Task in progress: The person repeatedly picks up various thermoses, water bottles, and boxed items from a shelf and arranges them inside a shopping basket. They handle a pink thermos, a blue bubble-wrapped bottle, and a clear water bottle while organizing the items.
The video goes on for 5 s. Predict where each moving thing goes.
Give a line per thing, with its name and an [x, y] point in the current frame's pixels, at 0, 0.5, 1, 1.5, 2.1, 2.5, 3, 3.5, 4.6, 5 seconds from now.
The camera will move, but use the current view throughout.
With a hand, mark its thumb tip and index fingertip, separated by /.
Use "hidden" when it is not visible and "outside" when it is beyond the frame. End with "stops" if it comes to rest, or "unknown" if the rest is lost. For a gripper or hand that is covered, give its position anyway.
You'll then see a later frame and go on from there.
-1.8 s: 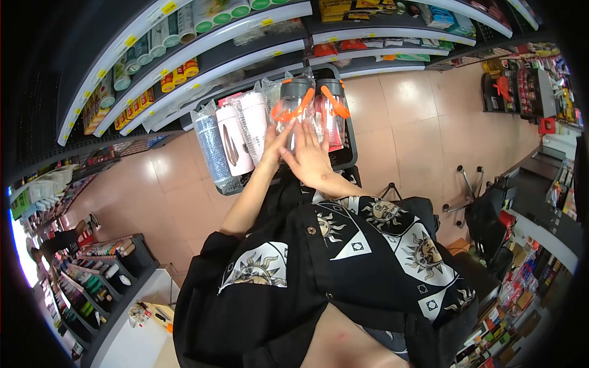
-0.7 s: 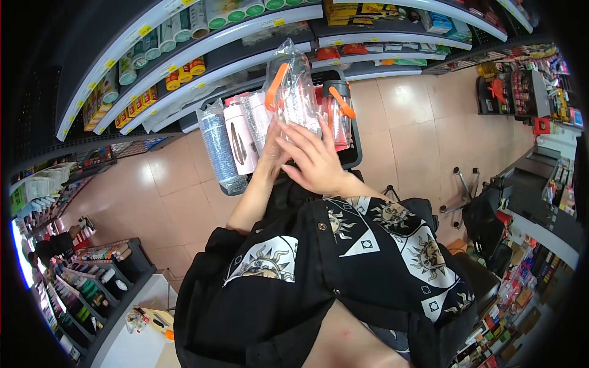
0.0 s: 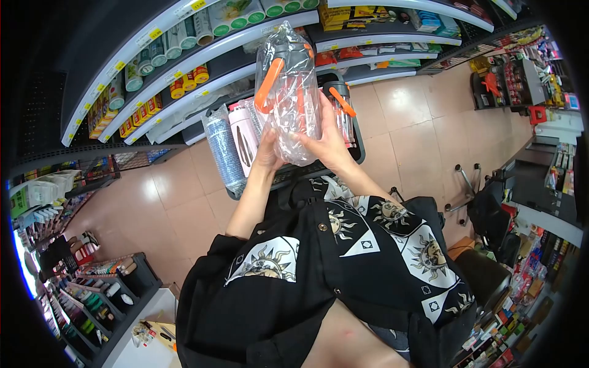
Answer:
plastic-wrapped clear bottle with orange handle: [290, 97] [279, 110] [267, 111] [241, 62] outside outside hidden outside outside outside
left hand: [273, 130]/[288, 104] [256, 157]/[271, 117] [240, 167]/[254, 109] [261, 127]/[202, 76] outside outside unknown
right hand: [292, 137]/[319, 90] [270, 162]/[306, 107] [279, 161]/[307, 91] [246, 122]/[280, 20] [162, 11]/outside outside unknown

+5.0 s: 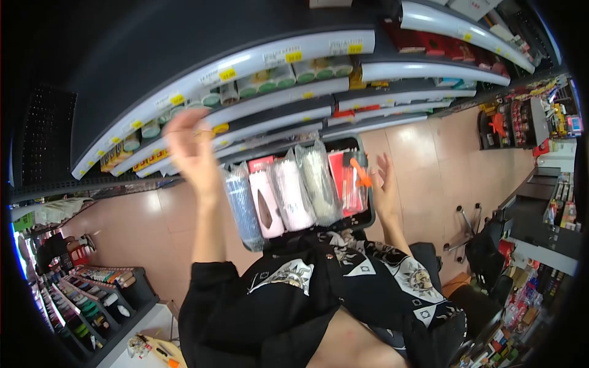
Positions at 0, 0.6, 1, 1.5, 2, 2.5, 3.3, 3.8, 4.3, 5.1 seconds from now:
clear bottle with black and orange lid: [354, 179] [354, 172] [355, 171] [351, 173] [274, 114] outside outside outside outside outside
left hand: [206, 123]/[192, 111] [351, 192]/[341, 181] [361, 191]/[344, 178] [367, 227]/[321, 192] [325, 201]/[213, 145] outside outside outside outside [184, 77]/[154, 53]
right hand: [371, 172]/[385, 155] [347, 189]/[374, 178] [350, 190]/[377, 179] [330, 215]/[387, 192] [266, 209]/[364, 164] [242, 8]/outside outside outside [255, 2]/outside [331, 124]/[345, 92]

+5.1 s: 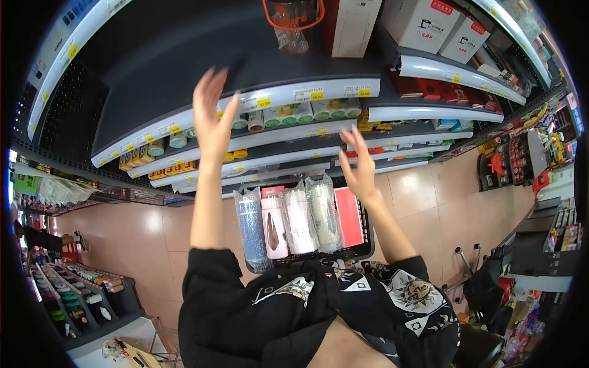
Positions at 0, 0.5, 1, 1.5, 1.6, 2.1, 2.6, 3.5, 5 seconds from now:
left hand: [236, 96]/[214, 70] [258, 242]/[237, 233] [261, 244]/[239, 234] [261, 245]/[241, 237] [261, 246]/[241, 237] [259, 258]/[240, 251] [250, 261]/[235, 252] [254, 246]/[257, 238] [264, 249]/[260, 234]
right hand: [342, 153]/[355, 127] [355, 235]/[373, 224] [311, 253]/[327, 231] [301, 255]/[309, 231] [303, 252]/[311, 229] [300, 240]/[313, 217] [296, 239]/[311, 218] [293, 249]/[320, 236] [292, 250]/[312, 231]

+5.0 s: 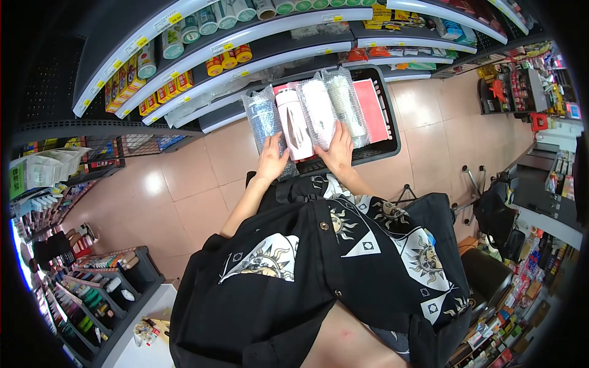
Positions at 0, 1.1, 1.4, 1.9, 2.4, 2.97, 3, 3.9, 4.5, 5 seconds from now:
pink thermos with teardrop window: [294, 124] [297, 130] [294, 131] [300, 115] [279, 122] [293, 125] [293, 125] [291, 121] stops
left hand: [286, 150]/[280, 133] [292, 95]/[286, 86] [293, 102]/[287, 86] [314, 130]/[307, 109] [301, 135]/[266, 106] [302, 113]/[280, 112] [302, 113]/[279, 113] [330, 86]/[316, 65] [345, 82]/[333, 77] [350, 86]/[336, 77]
right hand: [318, 147]/[340, 121] [309, 141]/[299, 145] [309, 143]/[298, 146] [312, 127]/[291, 126] [303, 134]/[288, 139] [315, 153]/[312, 151] [317, 153]/[313, 152] [350, 139]/[368, 128] [360, 126]/[353, 129] [365, 125]/[351, 128]

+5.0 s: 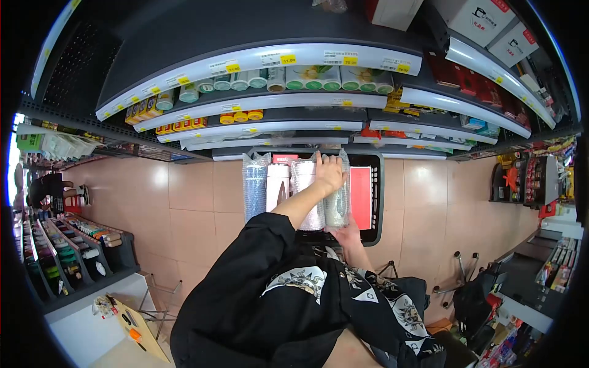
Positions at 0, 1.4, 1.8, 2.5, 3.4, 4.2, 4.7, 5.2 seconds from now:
bubble-wrapped pale green thermos: [336, 195] [354, 264] [322, 215] [214, 160] outside outside outside hidden
left hand: [345, 173]/[335, 160] [316, 288]/[315, 263] [310, 249]/[297, 197] [220, 171]/[215, 126] outside outside outside unknown
right hand: [349, 213]/[337, 211] [421, 311]/[428, 305] [318, 231]/[316, 225] [237, 218]/[274, 149] [216, 12]/outside outside outside unknown

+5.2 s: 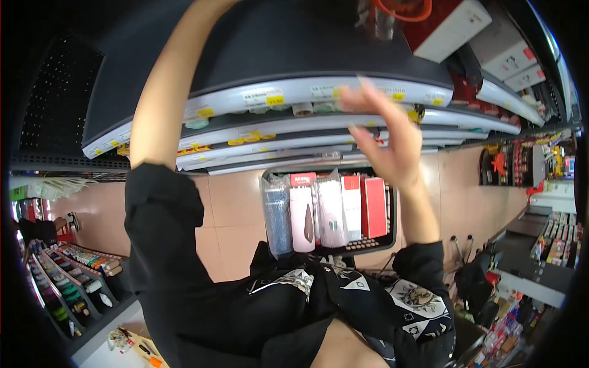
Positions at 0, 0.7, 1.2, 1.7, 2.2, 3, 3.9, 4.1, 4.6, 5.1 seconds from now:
bubble-wrapped pink thermos: [330, 212] [332, 215] [330, 215] [343, 225] [355, 234] [263, 283] [192, 267] [197, 255] [220, 194] [228, 100]

